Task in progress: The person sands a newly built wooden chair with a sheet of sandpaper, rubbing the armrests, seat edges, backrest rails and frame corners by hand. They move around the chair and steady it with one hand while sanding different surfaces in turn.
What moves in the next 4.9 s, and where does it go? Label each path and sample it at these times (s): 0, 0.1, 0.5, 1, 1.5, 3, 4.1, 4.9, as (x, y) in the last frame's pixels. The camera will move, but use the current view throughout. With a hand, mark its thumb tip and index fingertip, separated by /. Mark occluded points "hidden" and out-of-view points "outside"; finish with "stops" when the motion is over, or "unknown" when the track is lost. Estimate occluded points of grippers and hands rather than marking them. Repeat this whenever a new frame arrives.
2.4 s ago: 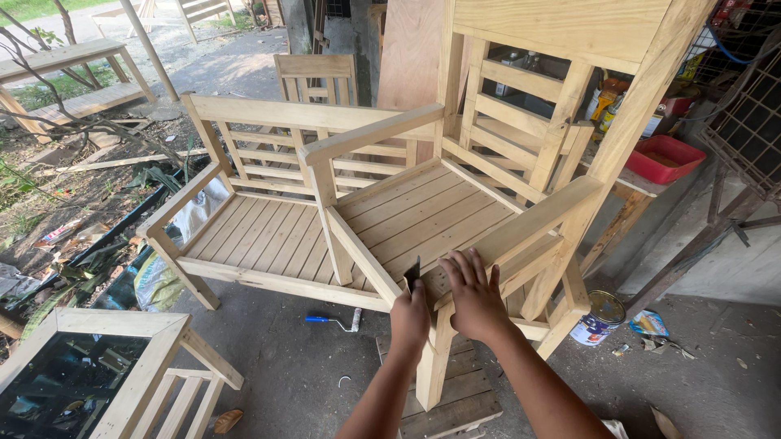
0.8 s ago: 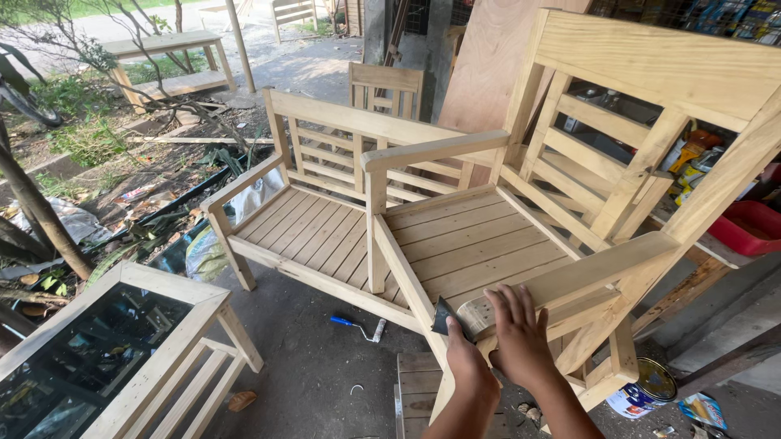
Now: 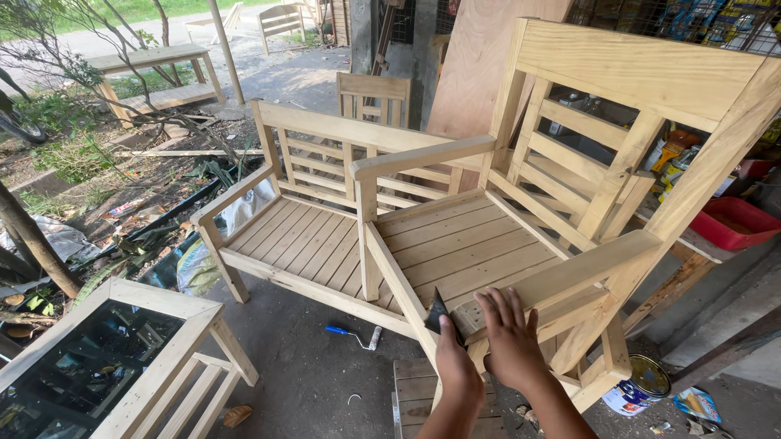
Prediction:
dark sandpaper sheet: (438, 313) (448, 313) (448, 326) (453, 336) (440, 315) (451, 293) (456, 322) (474, 335)
left hand: (448, 322)/(466, 314) (452, 322)/(455, 311) (449, 322)/(463, 316) (456, 328)/(472, 325) (450, 324)/(460, 319) (450, 302)/(454, 288) (466, 343)/(470, 313) (479, 356)/(478, 323)
right hand: (498, 348)/(482, 294) (494, 347)/(481, 291) (493, 348)/(479, 290) (492, 346)/(477, 291) (494, 352)/(479, 296) (494, 350)/(479, 294) (497, 354)/(495, 294) (510, 363)/(519, 304)

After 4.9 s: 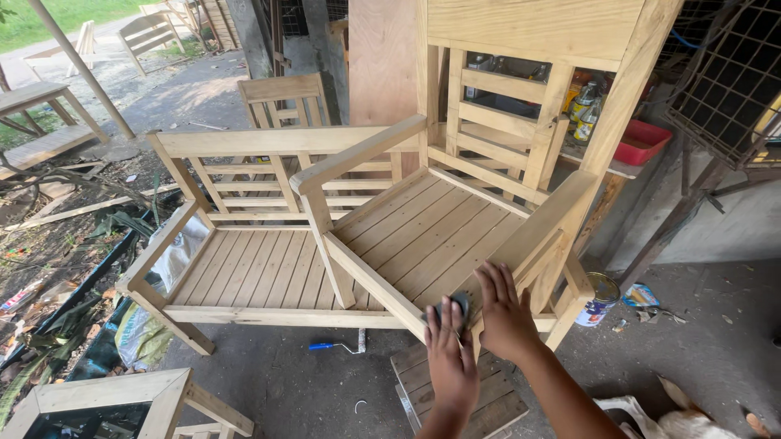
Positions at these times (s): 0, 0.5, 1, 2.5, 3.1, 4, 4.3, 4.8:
dark sandpaper sheet: (451, 311) (461, 314) (442, 296) (451, 311) (461, 288) (452, 299) (483, 272) (521, 259)
left hand: (461, 328)/(452, 298) (473, 327)/(465, 298) (450, 316)/(441, 292) (460, 346)/(473, 309) (489, 319)/(491, 293) (470, 333)/(478, 303) (503, 304)/(508, 279) (562, 275)/(562, 261)
right hand: (490, 324)/(482, 268) (486, 317)/(483, 266) (488, 322)/(472, 264) (483, 333)/(501, 282) (461, 365)/(465, 319) (472, 378)/(465, 333) (473, 387)/(473, 336) (508, 337)/(531, 307)

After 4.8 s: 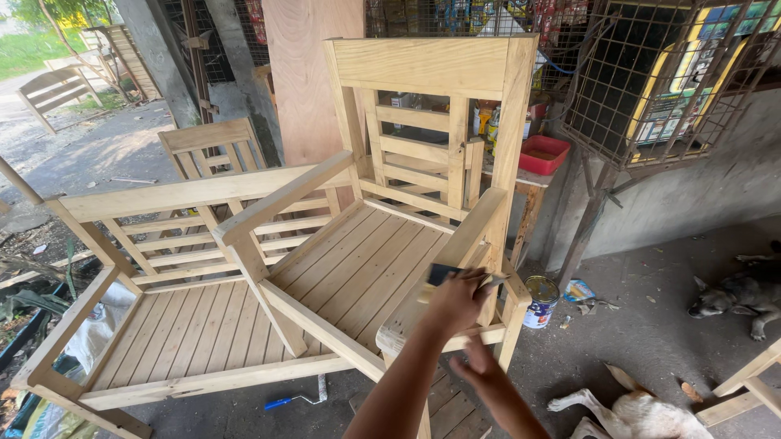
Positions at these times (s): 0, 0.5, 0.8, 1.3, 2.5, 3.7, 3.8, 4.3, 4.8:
dark sandpaper sheet: (454, 282) (481, 325) (434, 304) (484, 241) (463, 257) (425, 300) (441, 279) (447, 271) (403, 325)
left hand: (491, 292)/(490, 279) (434, 280)/(426, 273) (413, 288)/(422, 287) (430, 290)/(426, 270) (414, 274)/(408, 273) (407, 279)/(402, 277) (408, 279)/(403, 279) (402, 273)/(399, 275) (402, 265)/(398, 270)
right hand: (453, 362)/(472, 327) (481, 317)/(473, 330) (421, 303)/(445, 288) (477, 241)/(486, 240) (470, 235)/(452, 242) (434, 273)/(414, 277) (454, 242)/(436, 256) (464, 239)/(444, 248) (408, 301)/(380, 300)

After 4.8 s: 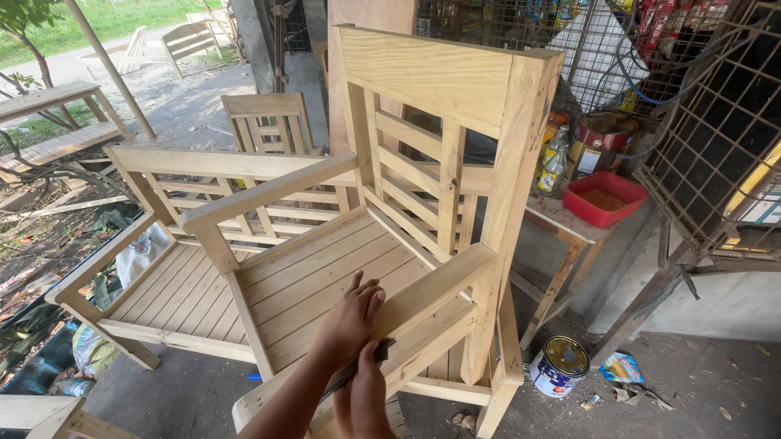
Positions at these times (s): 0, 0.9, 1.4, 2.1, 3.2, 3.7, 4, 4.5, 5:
dark sandpaper sheet: (364, 362) (442, 304) (412, 333) (394, 346) (428, 307) (483, 261) (454, 295) (434, 305) (410, 318)
left hand: (381, 295)/(381, 296) (329, 342)/(338, 337) (326, 337)/(335, 335) (335, 328)/(343, 327) (338, 356)/(343, 355) (374, 343)/(372, 333) (392, 335)/(383, 328) (388, 328)/(380, 323) (382, 321)/(378, 320)
right hand: (375, 338)/(351, 325) (452, 278)/(425, 282) (420, 319)/(397, 311) (400, 330)/(379, 323) (418, 305)/(452, 280) (471, 261)/(480, 247) (449, 306)/(453, 277) (431, 315)/(434, 286) (405, 332)/(412, 295)

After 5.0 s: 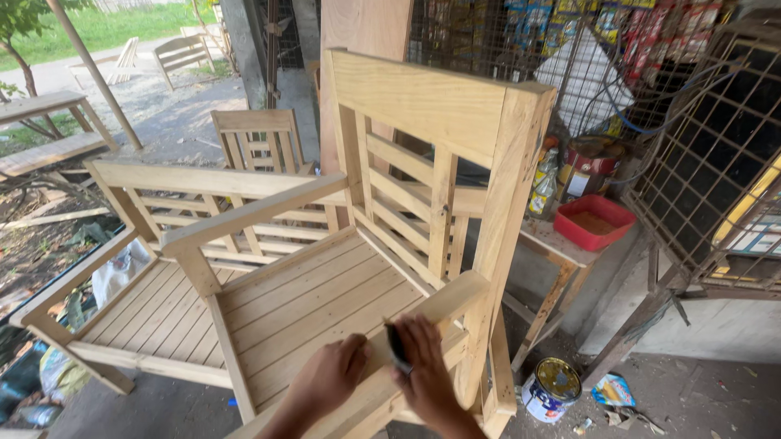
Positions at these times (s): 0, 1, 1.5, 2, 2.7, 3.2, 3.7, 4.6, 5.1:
dark sandpaper sheet: (398, 345) (372, 352) (377, 348) (427, 314) (358, 372) (332, 384) (303, 403) (329, 387) (334, 362)
left hand: (369, 350)/(365, 347) (356, 343)/(357, 336) (337, 355)/(344, 343) (315, 377)/(322, 364) (312, 406)/(320, 372) (290, 363)/(318, 357) (296, 375)/(316, 356) (316, 357)/(327, 351) (314, 354)/(326, 349)
right hand: (393, 360)/(400, 321) (360, 376)/(368, 335) (374, 354)/(373, 320) (416, 320)/(427, 288) (353, 379)/(360, 341) (320, 399)/(332, 355) (298, 420)/(309, 372) (317, 395)/(329, 350) (324, 376)/(332, 341)

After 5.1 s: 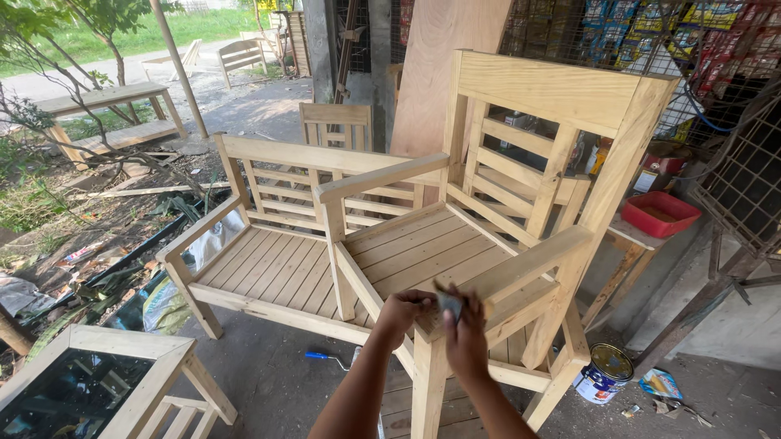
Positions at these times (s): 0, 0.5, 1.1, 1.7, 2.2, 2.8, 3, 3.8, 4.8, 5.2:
dark sandpaper sheet: (450, 302) (447, 312) (438, 335) (444, 330) (438, 336) (465, 310) (490, 286) (499, 306) (534, 277) (551, 269)
left hand: (436, 294)/(444, 292) (430, 300)/(443, 290) (433, 300)/(440, 296) (434, 303)/(440, 298) (429, 306)/(437, 301) (419, 310)/(428, 305) (415, 316)/(421, 310) (447, 303)/(457, 301) (455, 285)/(462, 287) (450, 288)/(456, 289)
right hand: (444, 311)/(447, 287) (442, 315)/(442, 296) (431, 342)/(422, 319) (444, 332)/(447, 310) (435, 342)/(426, 320) (446, 305)/(484, 292) (482, 283)/(514, 281) (494, 296)/(516, 291) (527, 278)/(529, 276) (545, 265)/(546, 261)

